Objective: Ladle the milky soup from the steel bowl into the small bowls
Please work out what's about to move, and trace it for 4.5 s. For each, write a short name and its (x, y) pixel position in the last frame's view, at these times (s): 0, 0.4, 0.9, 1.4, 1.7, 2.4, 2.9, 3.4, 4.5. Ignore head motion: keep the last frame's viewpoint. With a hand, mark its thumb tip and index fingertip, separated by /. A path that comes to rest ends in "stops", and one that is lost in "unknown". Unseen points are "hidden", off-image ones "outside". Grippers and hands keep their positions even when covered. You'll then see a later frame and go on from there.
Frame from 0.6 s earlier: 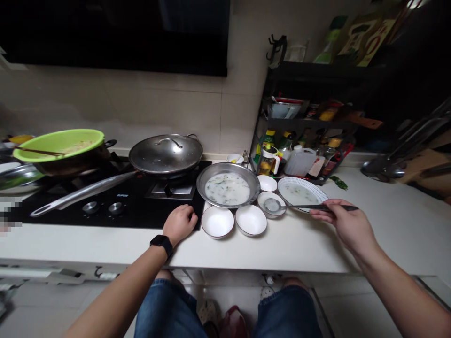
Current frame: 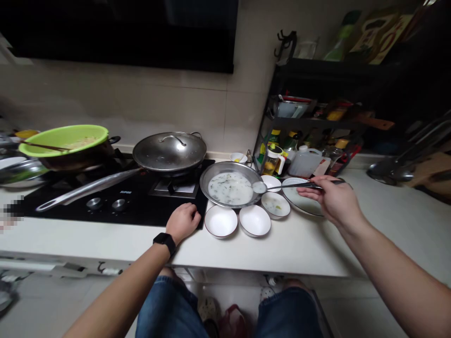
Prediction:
long-handled steel ladle: (296, 185) (257, 182) (298, 191) (312, 209) (314, 209) (302, 182) (254, 176) (285, 185) (316, 201)
right hand: (311, 179)/(315, 179) (265, 184)/(266, 185) (306, 198)/(300, 199) (321, 205)/(323, 207) (330, 206)/(334, 203) (319, 175)/(323, 175) (264, 176)/(263, 178) (296, 189)/(290, 190) (332, 194)/(337, 196)

